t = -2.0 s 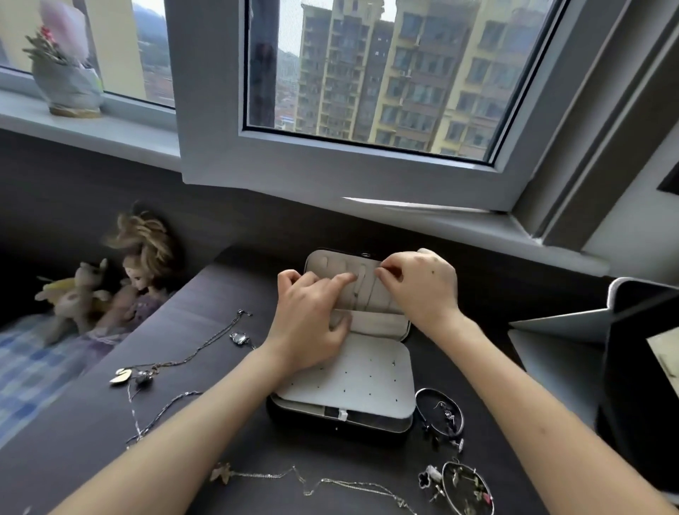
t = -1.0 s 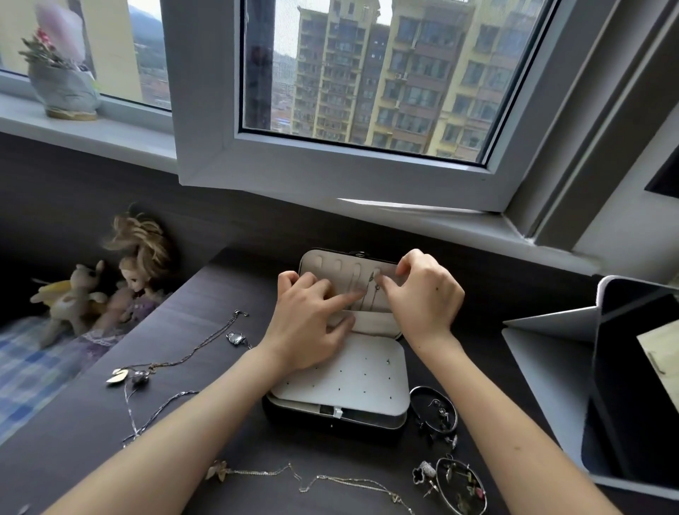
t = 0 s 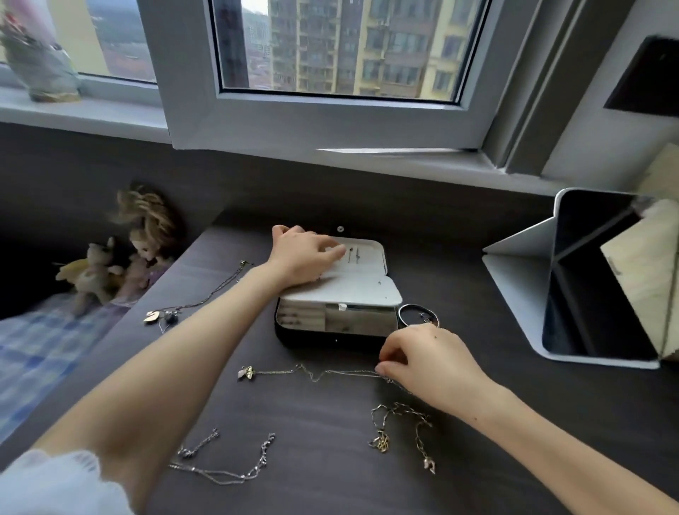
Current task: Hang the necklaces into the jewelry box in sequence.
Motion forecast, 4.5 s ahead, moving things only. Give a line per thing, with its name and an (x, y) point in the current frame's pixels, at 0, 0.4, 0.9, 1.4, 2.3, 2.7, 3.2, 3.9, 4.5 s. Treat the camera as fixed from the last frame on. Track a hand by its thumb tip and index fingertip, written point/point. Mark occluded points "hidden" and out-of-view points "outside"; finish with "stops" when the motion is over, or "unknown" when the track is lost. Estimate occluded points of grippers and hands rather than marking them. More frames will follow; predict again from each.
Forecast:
necklace with gold butterfly pendant: (313, 375) (310, 375) (365, 368) (340, 379) (421, 271) (363, 181) (345, 180) (329, 191) (339, 250)
left hand: (348, 242)/(341, 244) (352, 232)/(351, 238) (377, 353)/(373, 359) (382, 348)/(383, 343) (318, 230)/(323, 235) (309, 245)/(319, 250) (313, 250)/(319, 257) (314, 260)/(317, 262) (310, 269)/(315, 272)
right hand: (371, 353)/(373, 351) (366, 355)/(369, 355) (377, 337)/(382, 349) (382, 339)/(386, 350) (370, 163)/(359, 178) (374, 79)/(369, 90) (332, 85)/(327, 92) (323, 111)/(318, 116) (320, 211)/(316, 218)

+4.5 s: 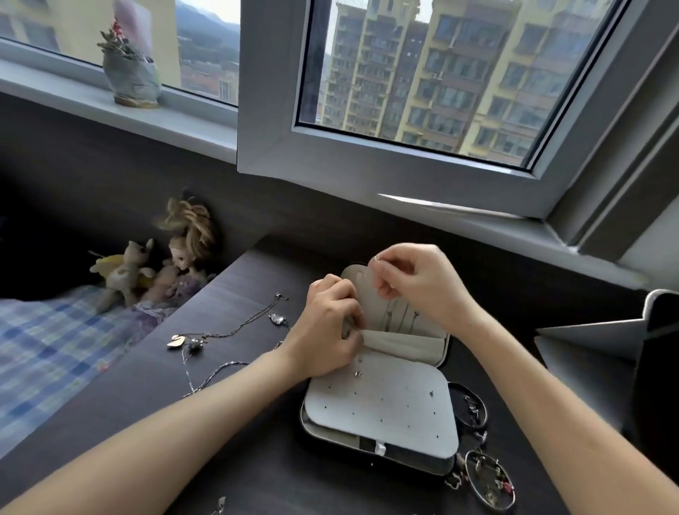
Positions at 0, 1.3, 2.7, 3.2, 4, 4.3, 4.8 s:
black jewelry box with white lining: (384, 376) (382, 383) (374, 382) (384, 396) stops
necklace with gold butterfly pendant: (388, 308) (377, 312) (382, 329) stops
gold necklace with small pendant: outside outside outside outside outside (463, 514) (469, 334)
left hand: (354, 323)/(356, 326) (344, 332)/(354, 330) (347, 327)/(357, 332) (381, 361)/(391, 354) outside (490, 467)/(463, 477) (585, 271)/(558, 274)
right hand: (377, 262)/(370, 269) (380, 274)/(386, 277) (400, 365)/(407, 374) outside/(422, 501) (473, 463)/(482, 500) (551, 402)/(579, 436) (534, 293)/(532, 270)

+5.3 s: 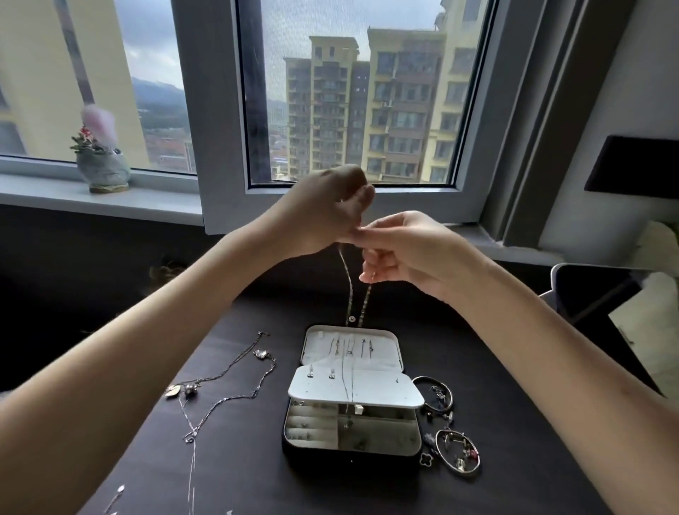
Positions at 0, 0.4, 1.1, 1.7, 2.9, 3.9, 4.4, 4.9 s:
gold necklace with small pendant: (354, 319) (346, 276) (322, 290) (323, 294) (324, 321) (319, 341) stops
left hand: (373, 189)/(369, 203) (307, 321)/(312, 322) (309, 343)/(311, 346) (306, 338)/(309, 343) (303, 341)/(307, 342) (305, 342)/(309, 345) (253, 385)/(246, 390) (192, 406)/(192, 409)
right hand: (335, 236)/(342, 249) (332, 174)/(338, 187) (314, 219)/(317, 227) (314, 228)/(315, 236) (323, 291)/(334, 291) (332, 346)/(315, 336) (240, 471)/(243, 468) (246, 445)/(254, 444)

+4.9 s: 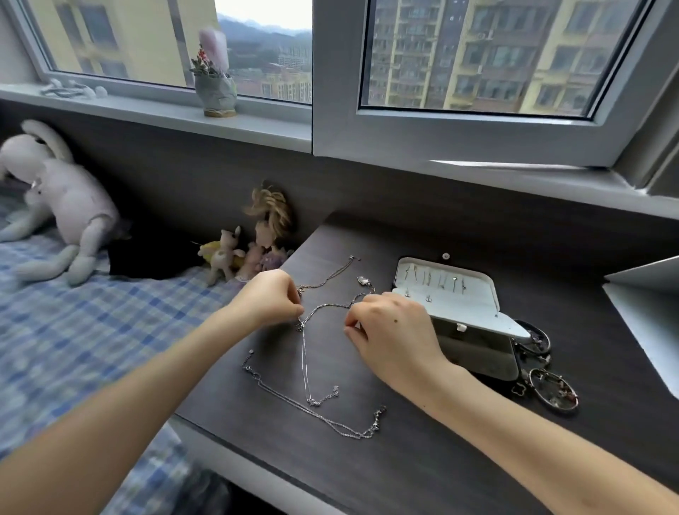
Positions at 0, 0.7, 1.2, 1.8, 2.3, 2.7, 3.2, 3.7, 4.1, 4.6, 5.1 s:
black jewelry box with white lining: (454, 321) (454, 321) (454, 321) (454, 321) (454, 321) (454, 321) (454, 321) (454, 321) (461, 311) (472, 299) (474, 292)
fine silver necklace with dark round pendant: (304, 356) (305, 353) (306, 347) (349, 316) (419, 170) (436, 173) (447, 187) (501, 207) (527, 219) (523, 215) (512, 231)
left hand: (299, 305)/(298, 308) (306, 288)/(297, 284) (328, 249)/(316, 257) (352, 212)/(347, 218) (413, 120)/(397, 124) (411, 33)/(407, 37) (372, 206)/(373, 209) (441, 252)/(446, 255) (464, 280)/(464, 291) (469, 293)/(465, 294) (475, 291)/(469, 290)
right hand: (350, 340)/(358, 340) (322, 293)/(320, 295) (328, 273)/(325, 273) (335, 275)/(336, 274) (418, 221)/(407, 232) (428, 268)/(435, 274) (577, 133)/(563, 148) (505, 118)/(502, 130) (542, 135)/(537, 149) (533, 131)/(528, 143) (512, 178)/(509, 189)

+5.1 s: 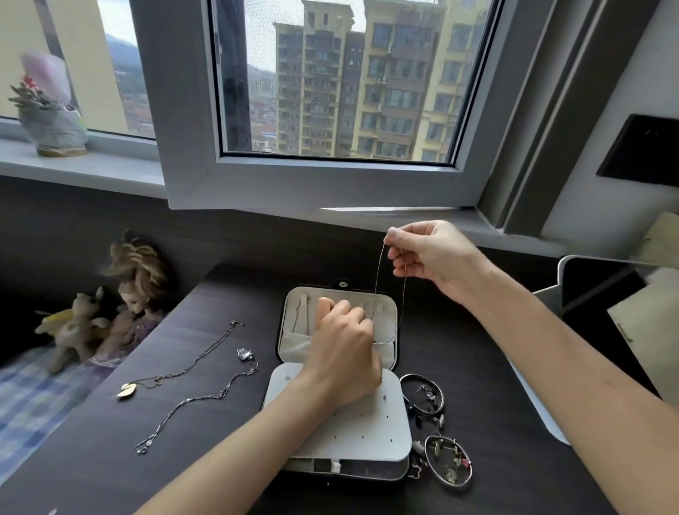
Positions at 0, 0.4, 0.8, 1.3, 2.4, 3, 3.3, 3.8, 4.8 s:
fine silver necklace with dark round pendant: (389, 289) (391, 281) (388, 274) (381, 299) (385, 329) (380, 329) (383, 329) (384, 330) (386, 338)
left hand: (366, 353)/(358, 354) (349, 363)/(354, 358) (358, 356)/(361, 350) (371, 349)/(358, 361) (367, 352)/(360, 352) (363, 349)/(360, 352) (365, 351)/(360, 353) (372, 352)/(368, 343) (371, 361)/(372, 358)
right hand: (384, 232)/(382, 244) (397, 218)/(391, 225) (392, 209)/(387, 217) (379, 263)/(376, 270) (384, 285)/(378, 292) (389, 322)/(389, 314) (382, 292)/(394, 285) (383, 320)/(381, 306) (386, 338)/(392, 297)

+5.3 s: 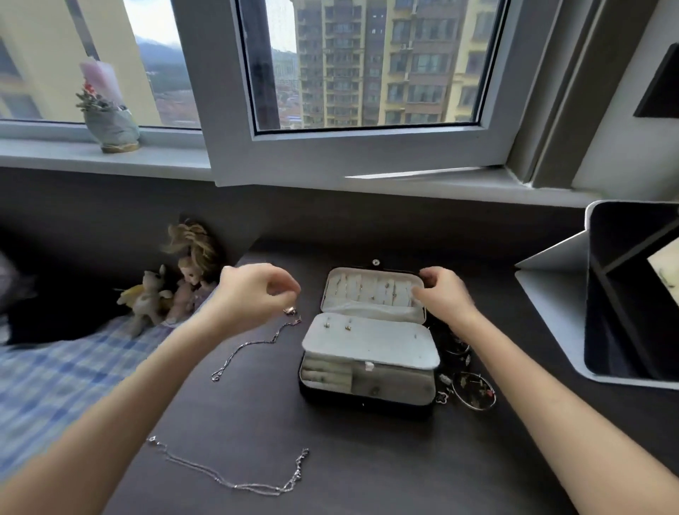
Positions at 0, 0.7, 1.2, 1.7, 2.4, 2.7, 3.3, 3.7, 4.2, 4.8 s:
black jewelry box with white lining: (370, 340) (366, 346) (366, 346) (366, 346) (366, 346) (366, 346) (370, 349) (371, 341) (358, 347) (353, 364)
silver link necklace with silver pendant: (258, 342) (259, 342) (257, 353) (267, 318) (303, 292) (363, 259) (409, 228) (395, 230) (378, 234) (375, 294)
left hand: (297, 290)/(304, 292) (221, 365)/(213, 367) (238, 343)/(234, 353) (254, 276)/(249, 287) (329, 159)/(336, 163) (341, 197)/(352, 203) (378, 303)/(372, 308) (381, 296)/(376, 292) (367, 331)/(356, 322) (371, 316)/(364, 308)
right hand: (417, 290)/(418, 272) (297, 305)/(292, 312) (261, 336)/(259, 326) (241, 287)/(244, 294) (293, 200)/(292, 211) (344, 113)/(346, 144) (395, 118)/(388, 142) (393, 125)/(384, 148) (376, 153)/(368, 178) (367, 258)/(369, 274)

